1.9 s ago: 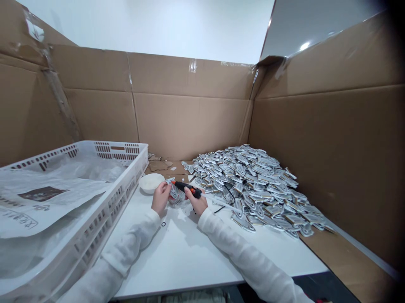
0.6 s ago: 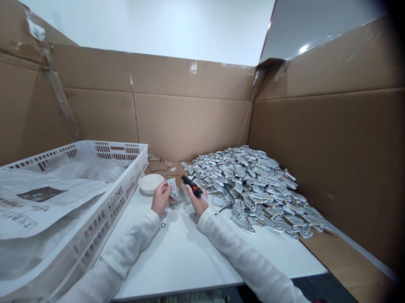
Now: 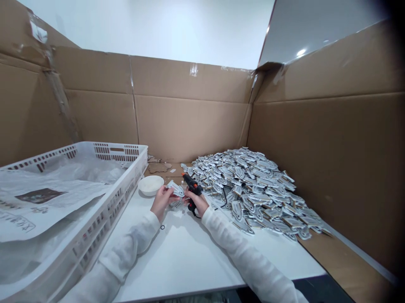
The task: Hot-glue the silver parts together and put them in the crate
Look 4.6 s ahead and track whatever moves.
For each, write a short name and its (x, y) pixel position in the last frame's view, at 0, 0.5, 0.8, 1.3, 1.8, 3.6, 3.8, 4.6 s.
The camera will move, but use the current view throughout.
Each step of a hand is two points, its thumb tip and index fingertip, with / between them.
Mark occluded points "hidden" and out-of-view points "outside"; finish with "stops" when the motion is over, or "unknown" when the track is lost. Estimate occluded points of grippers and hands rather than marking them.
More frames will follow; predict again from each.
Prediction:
black hot glue gun: (192, 184) (230, 149) (224, 163) (182, 192) (191, 185) (214, 179) (215, 179) (210, 180)
flat silver part: (176, 189) (217, 143) hidden hidden hidden hidden hidden hidden
empty clear plastic bag: (183, 206) (183, 206) (183, 206) (183, 206) (183, 206) (191, 189) (192, 189) hidden
left hand: (174, 188)/(172, 189) (156, 187)/(155, 187) (157, 187)/(156, 190) (160, 186)/(161, 188) (175, 194)/(175, 194) (187, 197)/(191, 197) (183, 197)/(186, 194) unknown
right hand: (182, 192)/(182, 193) (224, 148)/(225, 146) (219, 159)/(221, 160) (182, 198)/(182, 195) (184, 190)/(187, 190) (205, 179)/(208, 181) (205, 179)/(207, 181) (201, 182)/(203, 182)

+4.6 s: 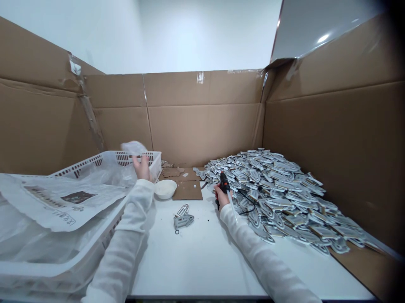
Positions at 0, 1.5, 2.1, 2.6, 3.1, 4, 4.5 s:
black hot glue gun: (224, 183) (201, 189) (205, 186) (200, 194) (200, 194) (199, 194) hidden
flat silver part: (184, 221) (192, 200) (188, 192) (182, 186) (183, 186) (183, 189) (186, 191)
right hand: (214, 185)/(218, 186) (194, 195)/(196, 194) (199, 190)/(200, 191) (195, 195)/(198, 204) stops

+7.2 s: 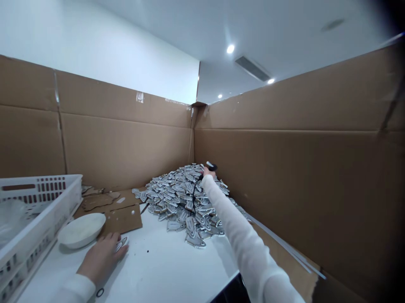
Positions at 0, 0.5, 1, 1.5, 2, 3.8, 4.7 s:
black hot glue gun: (209, 167) (139, 216) (150, 212) (148, 214) (147, 215) hidden (148, 215)
flat silver part: (120, 245) (124, 239) (134, 232) (130, 233) (130, 236) (131, 241) (120, 230)
left hand: (126, 243)/(120, 245) (126, 225)/(131, 233) (85, 236)/(93, 232) (93, 233)/(98, 234) (95, 233)/(101, 231) (132, 233)/(131, 236) (126, 225)/(120, 232)
right hand: (202, 165)/(202, 165) (129, 225)/(131, 234) (141, 218)/(142, 223) (139, 220)/(140, 225) (138, 221)/(139, 228) unknown

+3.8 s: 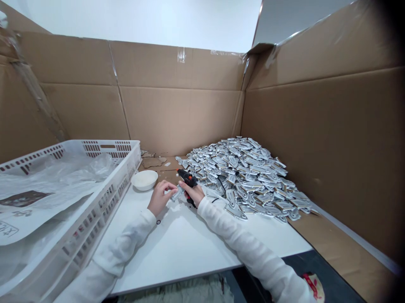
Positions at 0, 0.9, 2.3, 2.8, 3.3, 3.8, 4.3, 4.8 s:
black hot glue gun: hidden (190, 178) (183, 185) (189, 178) (183, 185) (184, 185) (183, 185) (188, 180)
flat silver part: (177, 194) (168, 185) (166, 180) (167, 183) (166, 187) stops
left hand: (177, 189)/(177, 191) (172, 182)/(168, 186) (169, 180)/(166, 183) (167, 184)/(162, 186) (168, 181)/(167, 182) stops

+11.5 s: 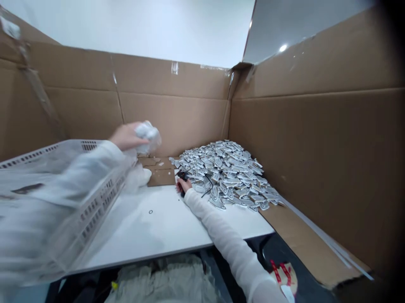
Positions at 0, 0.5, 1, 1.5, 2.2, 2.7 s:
clear bag of silver parts: (146, 138) (170, 194) stops
left hand: (148, 144)/(143, 137) (172, 190)/(172, 186) (145, 196)/(146, 185) (138, 178)/(143, 180) (163, 183)/(167, 177) (168, 191)/(166, 186)
right hand: (177, 181)/(177, 184) (177, 182)/(178, 182) (176, 182)/(176, 184) (178, 181)/(178, 183) (177, 181)/(177, 184) (169, 184)/(172, 184)

